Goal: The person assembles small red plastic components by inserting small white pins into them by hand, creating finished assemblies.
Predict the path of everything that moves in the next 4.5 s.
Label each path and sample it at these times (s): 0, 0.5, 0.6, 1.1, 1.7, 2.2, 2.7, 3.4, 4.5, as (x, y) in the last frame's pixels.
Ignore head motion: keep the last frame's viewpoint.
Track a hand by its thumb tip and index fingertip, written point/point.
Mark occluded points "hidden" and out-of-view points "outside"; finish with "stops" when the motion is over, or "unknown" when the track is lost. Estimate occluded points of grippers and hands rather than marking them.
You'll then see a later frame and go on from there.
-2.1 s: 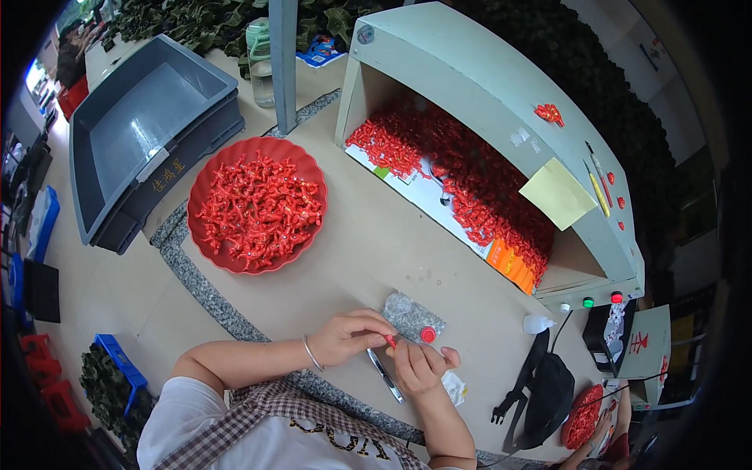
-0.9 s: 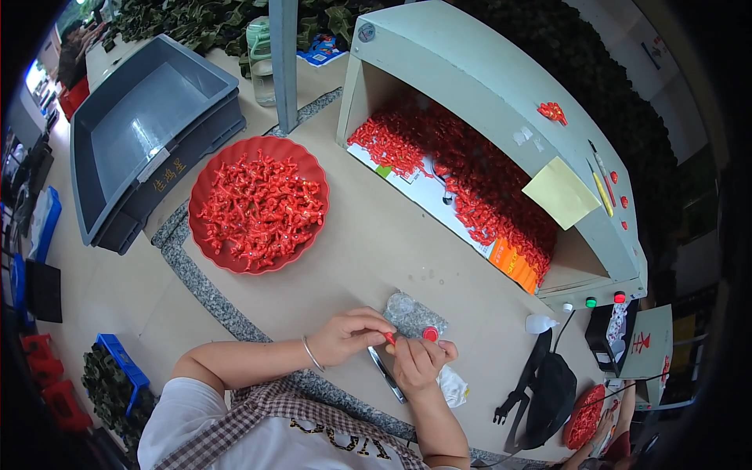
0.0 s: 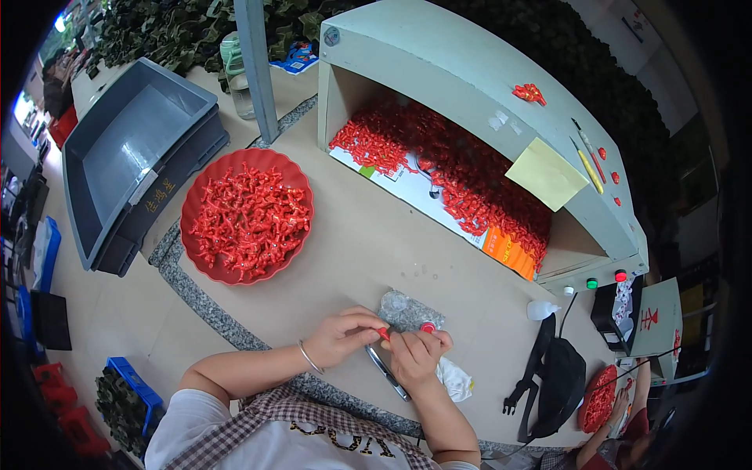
red plastic figure body: (385, 333) (384, 332) (384, 331) (379, 332) (379, 321) (378, 328) (376, 350) (369, 376) (384, 344)
small red plastic limb piece: hidden hidden hidden hidden hidden (476, 299) (396, 350) (395, 374) (428, 338)
right hand: (385, 339)/(392, 337) (385, 339)/(393, 335) (385, 338)/(395, 335) (400, 340)/(413, 333) (501, 228)/(508, 230) (480, 301)/(479, 297) (396, 352)/(404, 338) (392, 374)/(401, 363) (430, 345)/(436, 338)

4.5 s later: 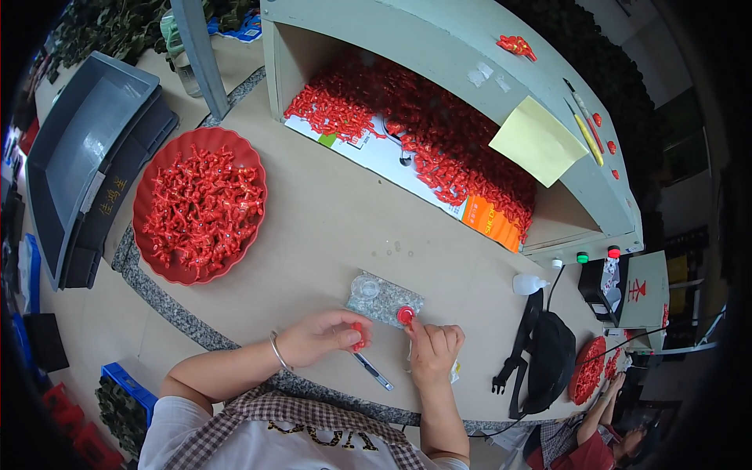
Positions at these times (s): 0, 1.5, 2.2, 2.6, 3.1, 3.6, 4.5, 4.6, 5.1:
red plastic figure body: (358, 334) (362, 333) (360, 342) (362, 335) (373, 330) (368, 332) (357, 335) (361, 335) (353, 337)
small red plastic limb piece: (408, 322) (375, 340) (371, 346) (371, 340) hidden hidden (369, 339) stops
left hand: (355, 336)/(370, 326) (357, 339)/(369, 323) (352, 344)/(363, 335) (354, 340)/(363, 329) (367, 336)/(377, 323) (367, 324)/(374, 313) (352, 341)/(363, 329) stops
right hand: (410, 329)/(416, 322) (369, 343)/(378, 335) (361, 348)/(370, 341) (361, 343)/(370, 336) (325, 310)/(330, 305) (287, 280)/(288, 271) (364, 338)/(372, 335) stops

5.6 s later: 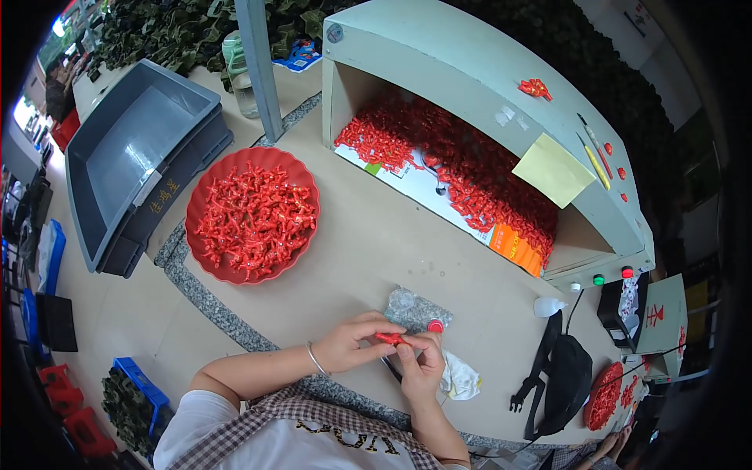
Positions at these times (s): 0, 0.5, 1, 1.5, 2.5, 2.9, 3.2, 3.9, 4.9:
red plastic figure body: hidden hidden hidden (427, 158) (372, 301) (372, 307) (383, 328) (384, 336) (388, 335)
small red plastic limb piece: hidden hidden hidden hidden hidden (442, 195) (415, 332) (402, 341) (443, 334)
left hand: (390, 351)/(403, 329) (275, 239)/(269, 209) (410, 187)/(414, 166) (425, 165)/(426, 152) (370, 310)/(380, 293) (372, 316)/(382, 303) (386, 334)/(396, 329) (391, 344)/(398, 336) (387, 343)/(396, 334)
right hand: (397, 345)/(403, 340) (460, 337)/(462, 330) (456, 334)/(457, 327) (465, 336)/(467, 330) (421, 173)/(421, 163) (446, 210)/(446, 200) (420, 335)/(425, 330) (403, 347)/(413, 337) (451, 329)/(442, 343)

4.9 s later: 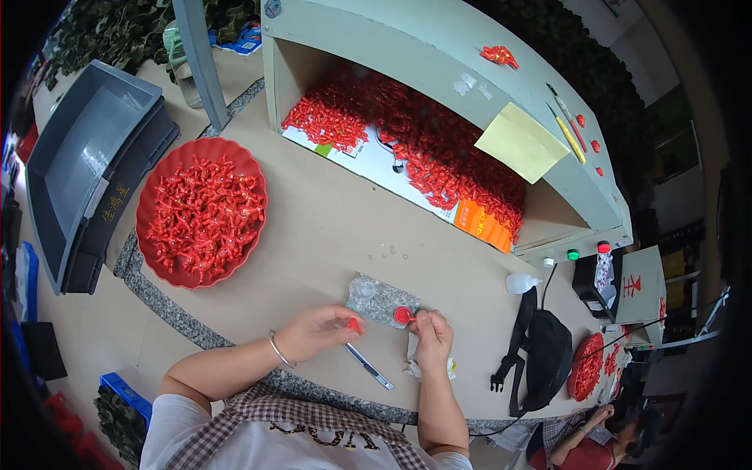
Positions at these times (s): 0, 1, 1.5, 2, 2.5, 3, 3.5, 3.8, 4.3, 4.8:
small red plastic limb piece: (412, 317) (412, 317) (416, 318) (373, 342) (366, 342) (364, 343) (364, 338) stops
right hand: (421, 312)/(412, 326) (421, 312)/(413, 327) (425, 311)/(417, 326) (376, 346)/(383, 347) (364, 346)/(374, 343) (356, 345)/(369, 339) (355, 340)/(367, 334) stops

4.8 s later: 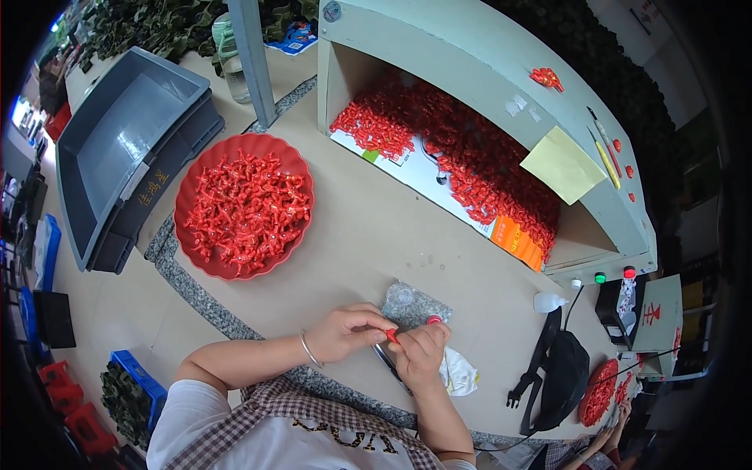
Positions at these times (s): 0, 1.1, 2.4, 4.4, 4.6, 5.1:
small red plastic limb piece: hidden hidden hidden (439, 344) (406, 354) (399, 350)
left hand: (382, 337)/(394, 326) (386, 341)/(396, 322) (380, 336)/(393, 314) (387, 337)/(394, 327) (392, 351)/(401, 344) (389, 348)/(396, 344)
right hand: (386, 341)/(398, 338) (390, 345)/(402, 341) (498, 228)/(500, 220) (443, 351)/(446, 343) (415, 361)/(416, 353) (391, 354)/(403, 343)

